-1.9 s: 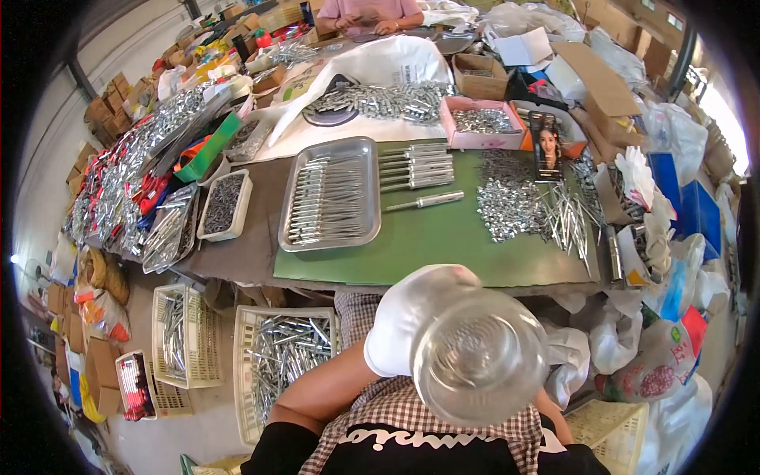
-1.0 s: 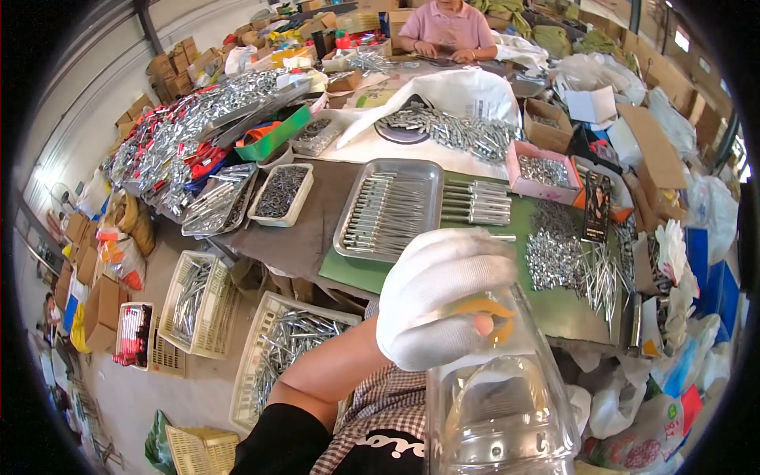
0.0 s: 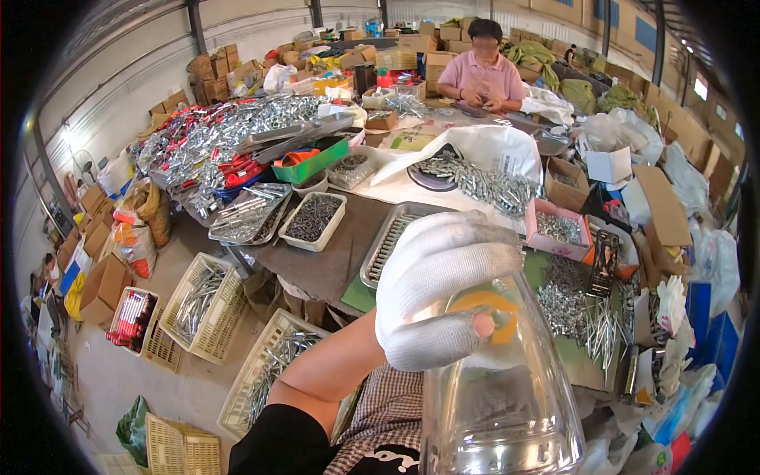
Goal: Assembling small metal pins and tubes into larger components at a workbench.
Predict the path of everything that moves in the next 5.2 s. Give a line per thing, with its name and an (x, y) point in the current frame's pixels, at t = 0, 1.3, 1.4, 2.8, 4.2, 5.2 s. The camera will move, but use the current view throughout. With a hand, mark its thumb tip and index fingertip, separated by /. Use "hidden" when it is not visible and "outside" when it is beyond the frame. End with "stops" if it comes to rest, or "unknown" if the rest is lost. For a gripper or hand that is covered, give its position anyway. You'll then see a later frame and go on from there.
clear glass drinking bottle: (496, 360) (479, 391) (478, 393) (478, 400) (514, 423) (494, 381)
left hand: (488, 332)/(508, 265) (471, 375)/(479, 316) (471, 373)/(476, 319) (476, 338)/(508, 330) (512, 392)/(523, 353) (487, 367)/(504, 307)
right hand: (488, 418)/(497, 403) (519, 401)/(502, 397) (519, 400)/(502, 395) (512, 402)/(492, 396) (523, 405)/(498, 400) (521, 400)/(501, 396)

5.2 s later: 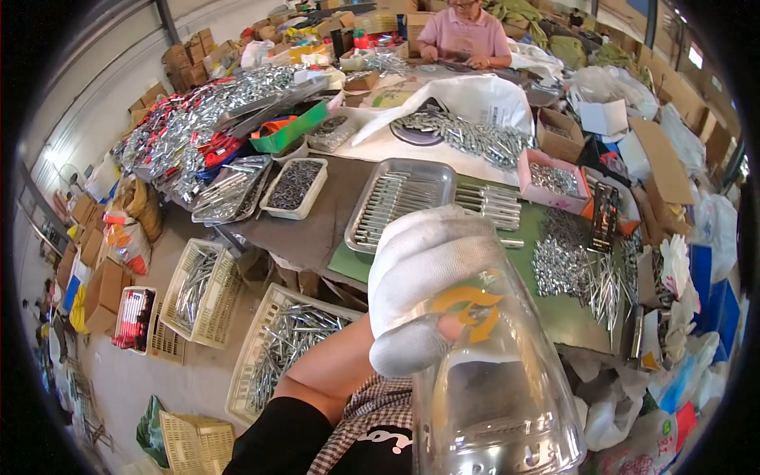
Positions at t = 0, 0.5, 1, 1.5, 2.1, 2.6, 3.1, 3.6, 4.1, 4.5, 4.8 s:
clear glass drinking bottle: (489, 356) (476, 346) (473, 347) (496, 375) (476, 379) (505, 374) (484, 377) (473, 385) (477, 370) (498, 379) (533, 382)
left hand: (479, 338)/(496, 265) (452, 320)/(449, 261) (434, 340)/(462, 217) (466, 317)/(481, 250) (479, 353)/(483, 305) (499, 332)/(493, 297) (464, 320)/(458, 276) (480, 350)/(475, 303) (480, 351)/(469, 293) (502, 349)/(506, 296) (525, 343)/(533, 295)

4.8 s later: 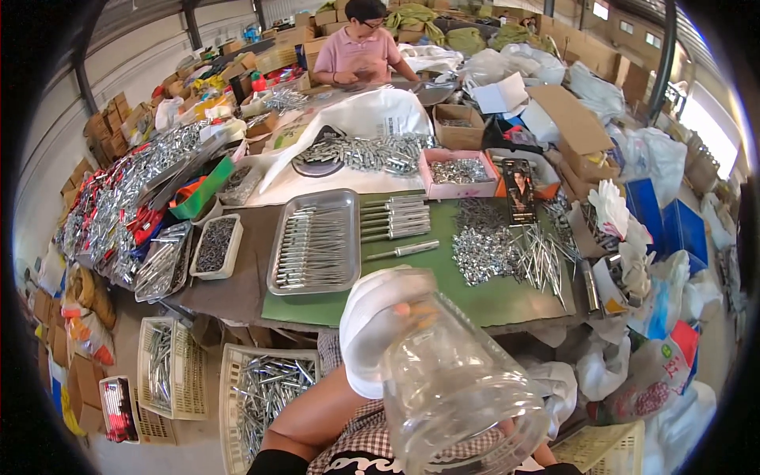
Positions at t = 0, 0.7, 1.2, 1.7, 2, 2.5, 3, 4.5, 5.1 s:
clear glass drinking bottle: (451, 380) (456, 381) (425, 373) (403, 369) (397, 368) (384, 376) (381, 364) (349, 385) (361, 374)
left hand: (436, 344)/(415, 301) (426, 340)/(426, 290) (395, 353)/(402, 263) (354, 355)/(367, 229) (348, 365)/(359, 223) (356, 378)/(354, 274) (348, 354)/(338, 255) (313, 379)/(303, 237) (316, 358)/(308, 213)
right hand: (483, 360)/(460, 354) (466, 372)/(460, 361) (460, 374)/(458, 362) (486, 350)/(463, 352) (487, 350)/(463, 351) (468, 368)/(458, 359) (462, 367)/(455, 363) (479, 349)/(466, 351) (479, 350)/(464, 352)

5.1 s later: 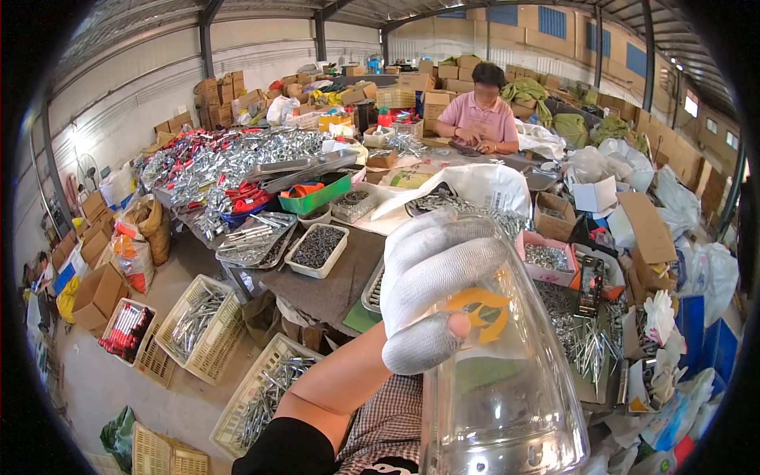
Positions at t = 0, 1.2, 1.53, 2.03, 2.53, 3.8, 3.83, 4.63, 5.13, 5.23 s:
clear glass drinking bottle: (498, 353) (496, 357) (496, 357) (498, 354) (498, 357) (451, 316) (449, 316) (483, 389) (488, 398) (487, 397)
gold metal bottle lid: hidden hidden hidden hidden hidden (570, 395) (568, 393) (518, 370) (524, 381) (522, 382)
left hand: (477, 335)/(495, 249) (476, 337)/(496, 247) (478, 343)/(496, 246) (478, 341)/(498, 244) (479, 345)/(500, 246) (471, 361)/(464, 310) (469, 359)/(462, 311) (472, 415)/(475, 366) (477, 417)/(481, 372) (479, 416)/(482, 373)
right hand: (510, 417)/(497, 414) (490, 426)/(489, 418) (508, 416)/(499, 413) (512, 414)/(500, 413) (511, 415)/(499, 413) (585, 393)/(561, 379) (588, 391)/(561, 374) (523, 393)/(506, 342) (519, 397)/(523, 343) (521, 404)/(523, 349)

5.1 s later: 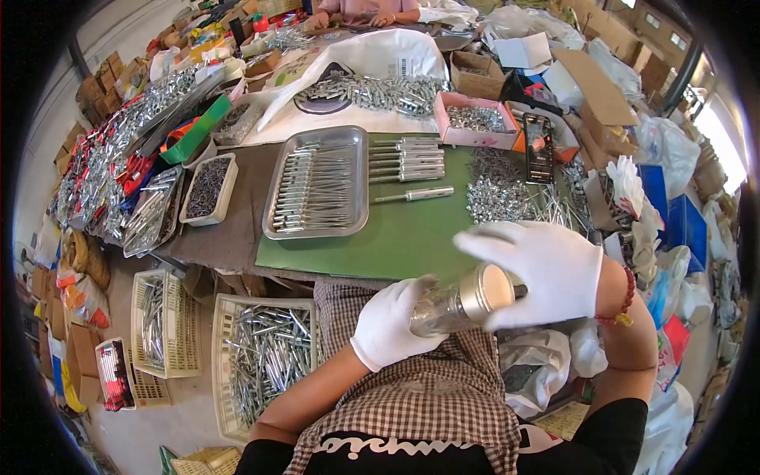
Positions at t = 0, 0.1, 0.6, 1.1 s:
clear glass drinking bottle: (449, 308) (448, 306) (453, 306) (487, 244)
gold metal bottle lid: (488, 292) (486, 292) (494, 290) (531, 236)
left hand: (444, 332)/(430, 278) (445, 331)/(432, 279) (452, 327)/(440, 274) (470, 288)/(452, 221)
right hand: (487, 315)/(474, 238) (492, 321)/(475, 245) (501, 326)/(480, 247) (490, 290)/(499, 189)

